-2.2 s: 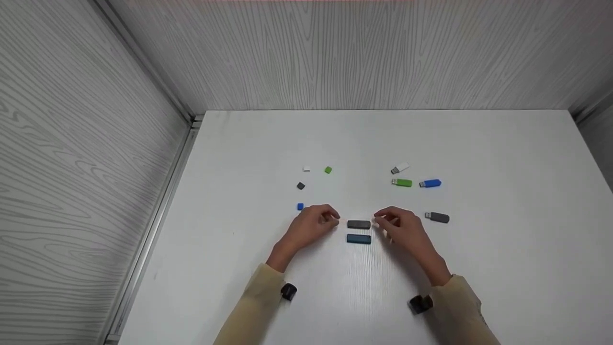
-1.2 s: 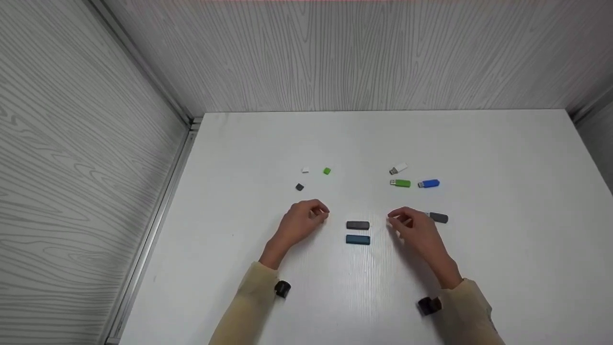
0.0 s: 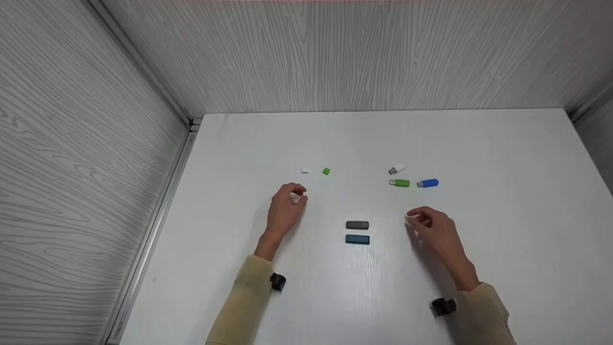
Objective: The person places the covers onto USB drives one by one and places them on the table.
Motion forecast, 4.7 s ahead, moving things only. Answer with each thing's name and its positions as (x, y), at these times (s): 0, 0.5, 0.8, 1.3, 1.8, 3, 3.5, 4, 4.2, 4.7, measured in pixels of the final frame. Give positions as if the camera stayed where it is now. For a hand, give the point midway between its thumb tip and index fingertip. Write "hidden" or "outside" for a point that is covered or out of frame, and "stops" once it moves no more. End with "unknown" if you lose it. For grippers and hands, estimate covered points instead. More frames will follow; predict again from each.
right hand: (405, 212) (415, 211) (418, 213) (421, 212) (428, 213) stops

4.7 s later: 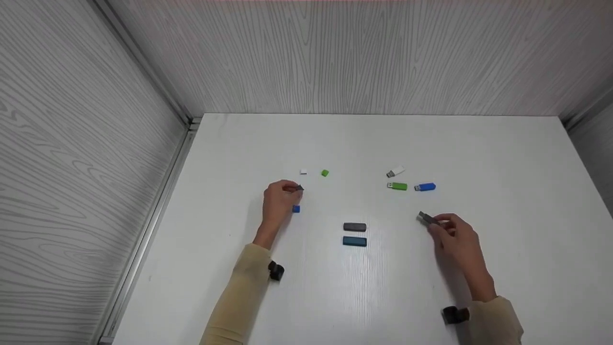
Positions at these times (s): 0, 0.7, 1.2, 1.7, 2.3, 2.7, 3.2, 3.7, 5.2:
dark gray USB drive: (428, 218) (416, 215) (409, 215) (406, 213) (399, 217) (392, 218) (385, 215) (379, 211) (367, 211)
dark gray USB cap: (300, 188) (309, 189) (319, 194) (323, 198) (327, 203) (331, 206) (336, 206) (340, 206) (348, 210)
left hand: (297, 184) (306, 186) (316, 192) (319, 195) (323, 200) (327, 202) (331, 203) (336, 203) (344, 205)
right hand: (428, 217) (418, 214) (411, 213) (408, 210) (403, 213) (394, 213) (388, 210) (383, 205) (371, 207)

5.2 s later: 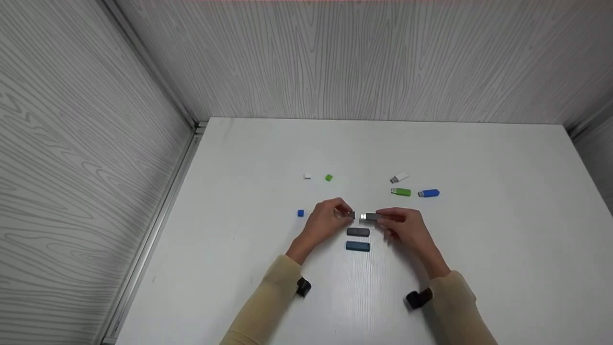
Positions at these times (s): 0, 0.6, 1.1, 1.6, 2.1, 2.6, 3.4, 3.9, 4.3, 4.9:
right hand: (375, 213) (372, 212) (370, 211) (369, 212) (367, 213) (366, 212) (362, 214) (363, 214) (365, 212) (377, 206)

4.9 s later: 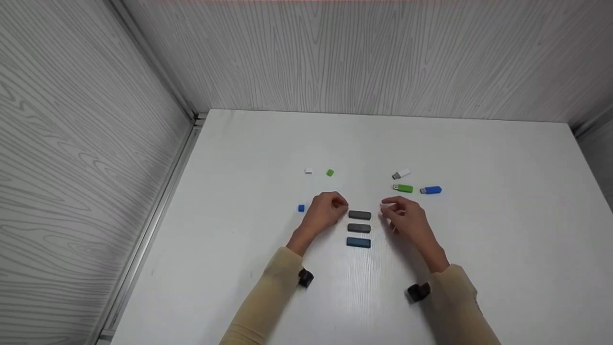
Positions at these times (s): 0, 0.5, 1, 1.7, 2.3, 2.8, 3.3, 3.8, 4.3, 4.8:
left hand: (343, 201) (336, 196) (331, 189) (325, 174) (322, 168) stops
right hand: (378, 202) (386, 200) (392, 197) (403, 192) stops

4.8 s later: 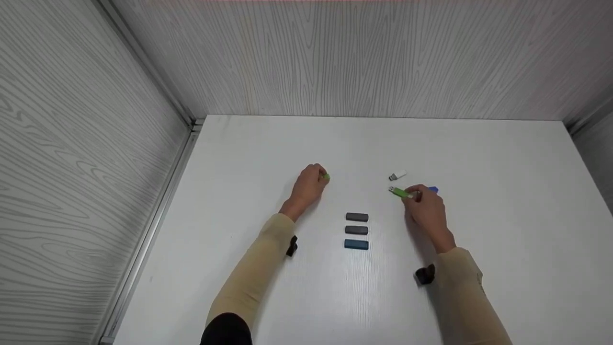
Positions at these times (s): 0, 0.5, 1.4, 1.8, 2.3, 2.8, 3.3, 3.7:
green USB drive: (398, 192) (397, 191) (381, 195) (375, 196) (372, 198) (369, 199) (367, 201) (365, 202)
green USB cap: (326, 177) (324, 177) (339, 184) (348, 190) (356, 196) (356, 197) stops
left hand: (323, 172) (322, 173) (336, 180) (345, 185) (352, 190) (352, 193) stops
right hand: (402, 191) (401, 190) (385, 193) (379, 194) (375, 196) (372, 197) (369, 198) (367, 199)

